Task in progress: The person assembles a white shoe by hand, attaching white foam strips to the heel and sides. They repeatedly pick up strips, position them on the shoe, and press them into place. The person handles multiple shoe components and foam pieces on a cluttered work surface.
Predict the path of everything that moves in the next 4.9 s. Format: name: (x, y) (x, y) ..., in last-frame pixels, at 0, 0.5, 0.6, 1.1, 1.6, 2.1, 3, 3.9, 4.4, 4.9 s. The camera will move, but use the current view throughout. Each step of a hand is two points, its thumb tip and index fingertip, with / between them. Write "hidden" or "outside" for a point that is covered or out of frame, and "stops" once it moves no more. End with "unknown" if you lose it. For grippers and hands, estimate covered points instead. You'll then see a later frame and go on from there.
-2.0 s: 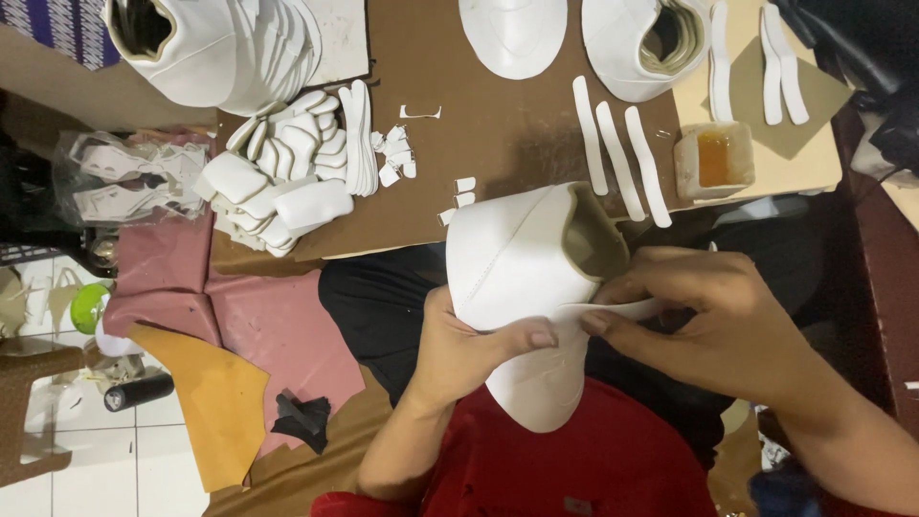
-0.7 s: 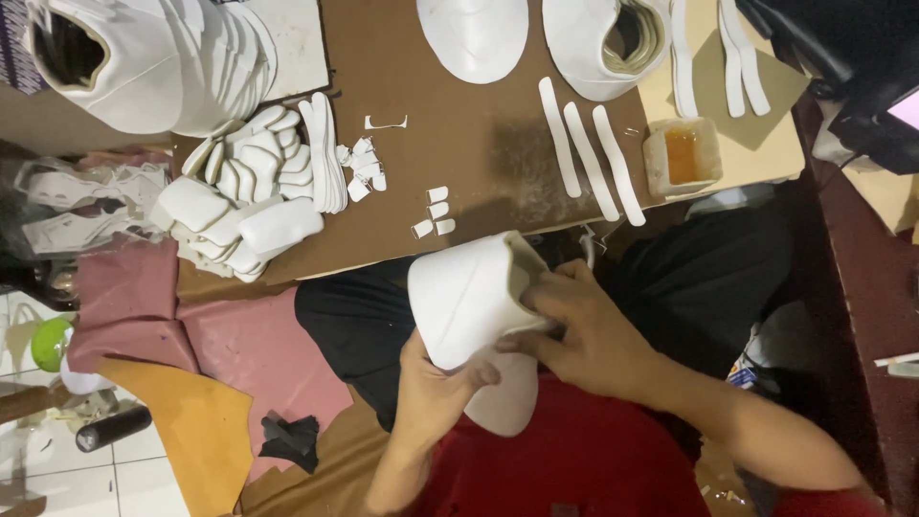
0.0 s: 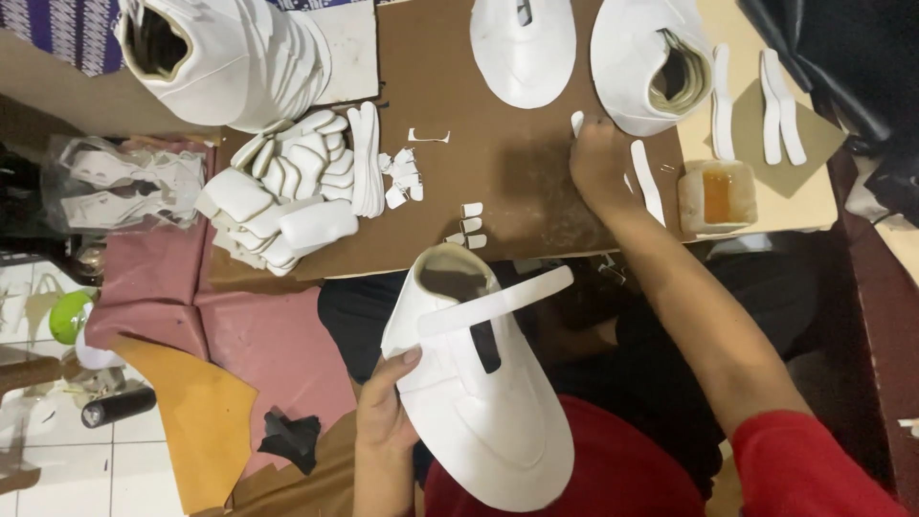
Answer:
white shoe upper: (474, 376) (465, 324) (471, 322) (521, 332) (524, 335) (516, 329) (520, 297) (524, 313) (525, 320) (525, 321)
long white strap strip: (497, 302) (509, 259) (538, 263) (610, 313) (619, 312) (602, 296) (604, 261) (639, 257) (556, 252) (599, 288)
long white strap strip: (579, 129) (649, 139) (685, 235) (603, 381) (606, 384) (614, 361) (596, 336) (647, 294) (628, 286) (587, 358)
left hand: (419, 351)/(438, 308) (425, 305)/(431, 253) (442, 305)/(449, 259) (531, 375)/(522, 376) (550, 394)/(533, 349) (543, 360)/(519, 333) (555, 335)/(515, 275) (505, 296)/(523, 261) (530, 298)/(512, 264) (551, 363)/(527, 294)
right hand: (591, 137)/(587, 137) (657, 103)/(649, 101) (674, 187)/(665, 176) (581, 392)/(587, 364) (587, 395)/(590, 358) (579, 361)/(586, 339) (545, 349)/(555, 332) (671, 264)/(678, 252) (651, 297)/(654, 272) (588, 347)/(578, 328)

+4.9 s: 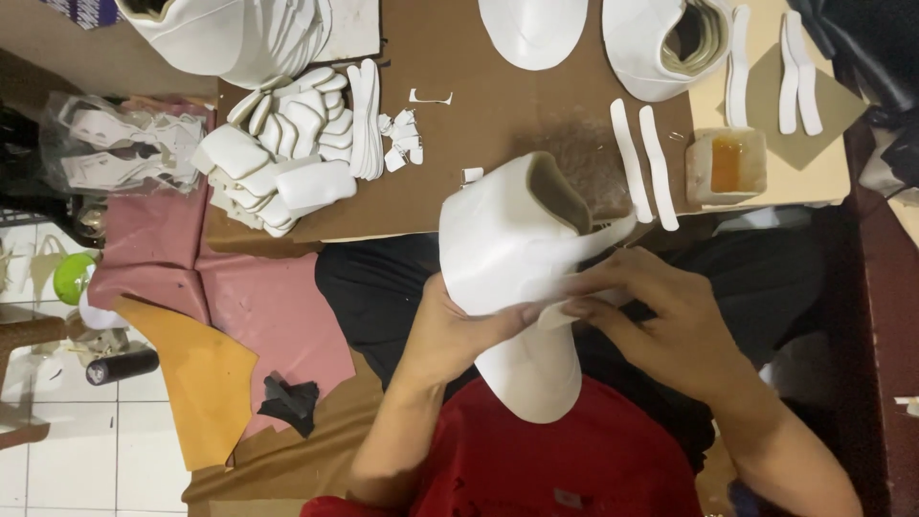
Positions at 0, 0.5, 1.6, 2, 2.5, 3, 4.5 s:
white shoe upper: (514, 276) (517, 277) (507, 305) (515, 291) (519, 284) (504, 280) (548, 342)
long white strap strip: (592, 244) (599, 249) (662, 286) (573, 310) (592, 312) (579, 290) (536, 428)
long white strap strip: (572, 306) (560, 298) (568, 304) (570, 316) (573, 333) (558, 320) (558, 408)
left hand: (539, 319)/(519, 251) (549, 319)/(526, 256) (494, 284)/(509, 245) (514, 292)/(518, 271) (541, 325)/(524, 308) (511, 296)/(494, 281) (522, 369)/(502, 358)
right hand: (576, 302)/(567, 281) (563, 299)/(558, 286) (710, 300)/(690, 258) (580, 312)/(565, 277) (570, 312)/(582, 303) (583, 300)/(589, 270) (542, 285)/(524, 276)

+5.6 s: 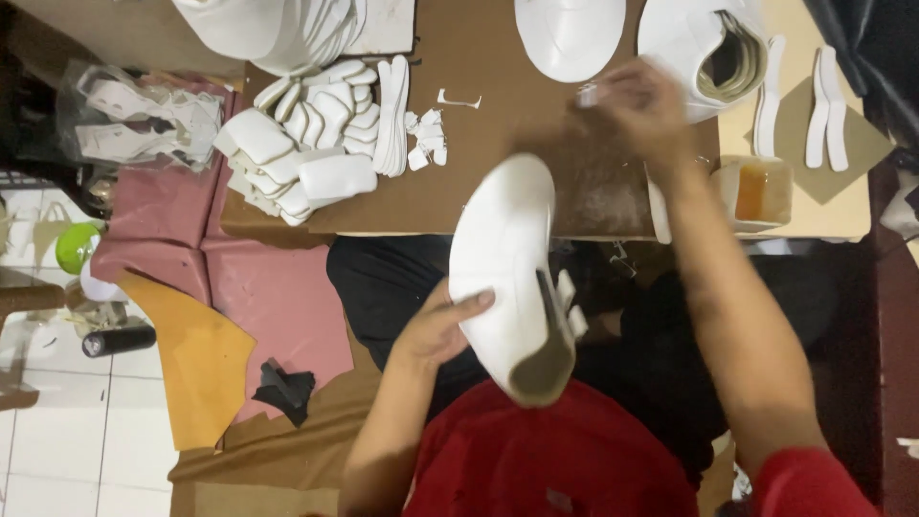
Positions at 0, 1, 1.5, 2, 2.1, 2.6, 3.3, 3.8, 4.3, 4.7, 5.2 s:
white shoe upper: (510, 276) (577, 216) (593, 224) (595, 232) (597, 232) (588, 231) (580, 229) (552, 228) (578, 230) (573, 237) (572, 248)
long white strap strip: (577, 322) (643, 269) hidden hidden hidden hidden hidden hidden (594, 362) stops
long white strap strip: (566, 287) (644, 253) hidden hidden hidden hidden hidden hidden (587, 325) stops
small white buckle tab: (587, 96) (666, 323) (640, 321) (653, 318) (657, 318) (648, 315) (650, 313) (624, 303) (539, 312) stops
left hand: (493, 299)/(513, 265) (570, 293)/(530, 317) (576, 311)/(532, 328) (582, 315)/(533, 328) (584, 315)/(534, 328) (582, 316)/(535, 329) (584, 324)/(565, 315) (579, 307)/(556, 276) (532, 323)/(541, 236) (533, 327)/(536, 223) (529, 317)/(533, 232)
right hand: (587, 99)/(601, 88) (644, 328)/(632, 318) (631, 332)/(658, 292) (639, 329)/(662, 280) (640, 328)/(663, 263) (632, 325)/(654, 280) (624, 321)/(641, 285) (618, 310)/(642, 249) (633, 331)/(633, 275) (618, 330)/(630, 285) (613, 325)/(606, 280)

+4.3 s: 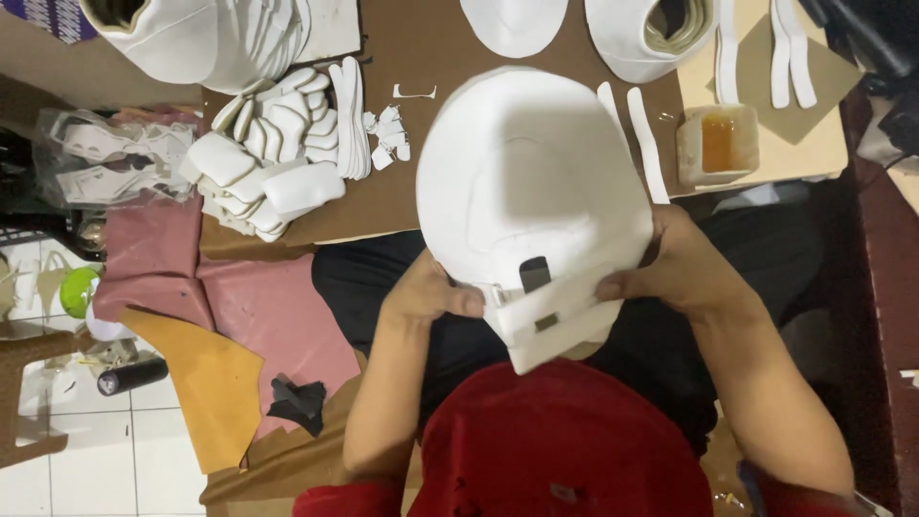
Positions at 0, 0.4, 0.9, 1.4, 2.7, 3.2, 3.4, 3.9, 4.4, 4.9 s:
white shoe upper: (531, 208) (528, 216) (533, 226) (506, 260) (384, 214) (459, 174) (484, 176) (503, 178) (510, 182) (502, 178)
long white strap strip: (563, 337) (552, 338) (561, 336) (531, 352) (487, 238) (565, 214) (595, 225) (621, 227) (630, 233) (631, 231)
long white strap strip: (553, 302) (546, 306) (557, 305) (517, 329) (459, 210) (555, 189) (579, 194) (605, 201) (612, 208) (605, 209)
small white buckle tab: (491, 296) (491, 296) (499, 298) (479, 325) (419, 240) (510, 232) (538, 230) (560, 240) (565, 248) (561, 249)
small white buckle tab: hidden hidden hidden hidden (429, 133) (606, 250) (595, 287) (565, 286) (566, 289) (565, 294)
left hand: (501, 306)/(501, 219) (504, 310)/(494, 207) (498, 301)/(494, 216) (474, 323)/(472, 258) (387, 269)/(391, 224) (491, 269)/(486, 259) (515, 272)/(487, 280) (534, 289)/(519, 288) (538, 295)/(521, 295) (557, 312)/(551, 278)
right hand: (593, 302)/(590, 246) (578, 303)/(586, 256) (582, 298)/(572, 254) (548, 313)/(538, 267) (417, 143)/(411, 142) (631, 278)/(637, 249) (603, 300)/(615, 274) (592, 292)/(600, 272) (589, 293)/(599, 274) (586, 291)/(593, 277)

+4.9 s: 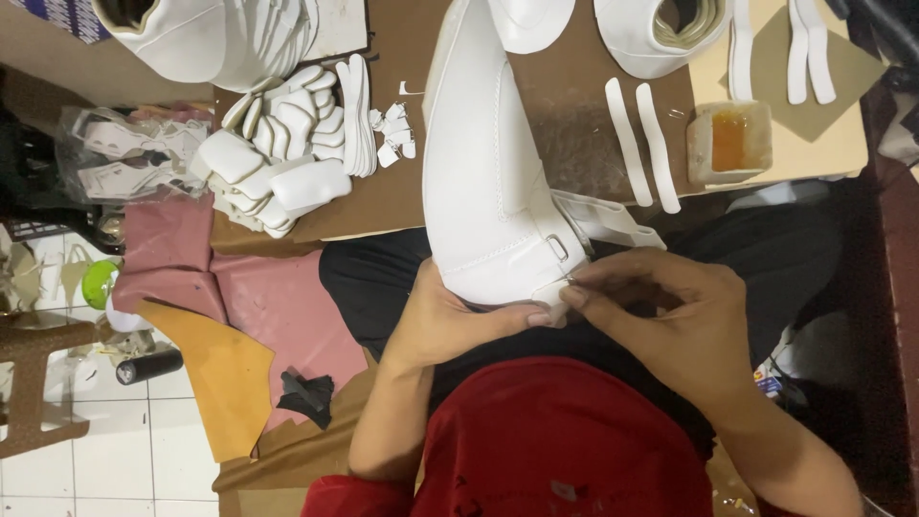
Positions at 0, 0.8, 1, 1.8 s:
white shoe upper: (488, 180) (456, 191) (447, 204) (446, 232)
long white strap strip: (617, 234) (600, 211) (590, 198) (550, 201)
long white strap strip: (592, 211) (560, 195) (549, 191) (511, 205)
small white buckle tab: (547, 251) (522, 244) (515, 241) (500, 247)
small white buckle tab: (551, 296) (547, 272) (546, 266) (533, 258)
left hand: (542, 315)/(537, 280) (536, 279)/(515, 232) (531, 269)/(508, 228) (515, 246)/(460, 205)
right hand: (572, 293)/(579, 279) (556, 275)/(586, 233) (547, 275)/(578, 217) (512, 280)/(549, 203)

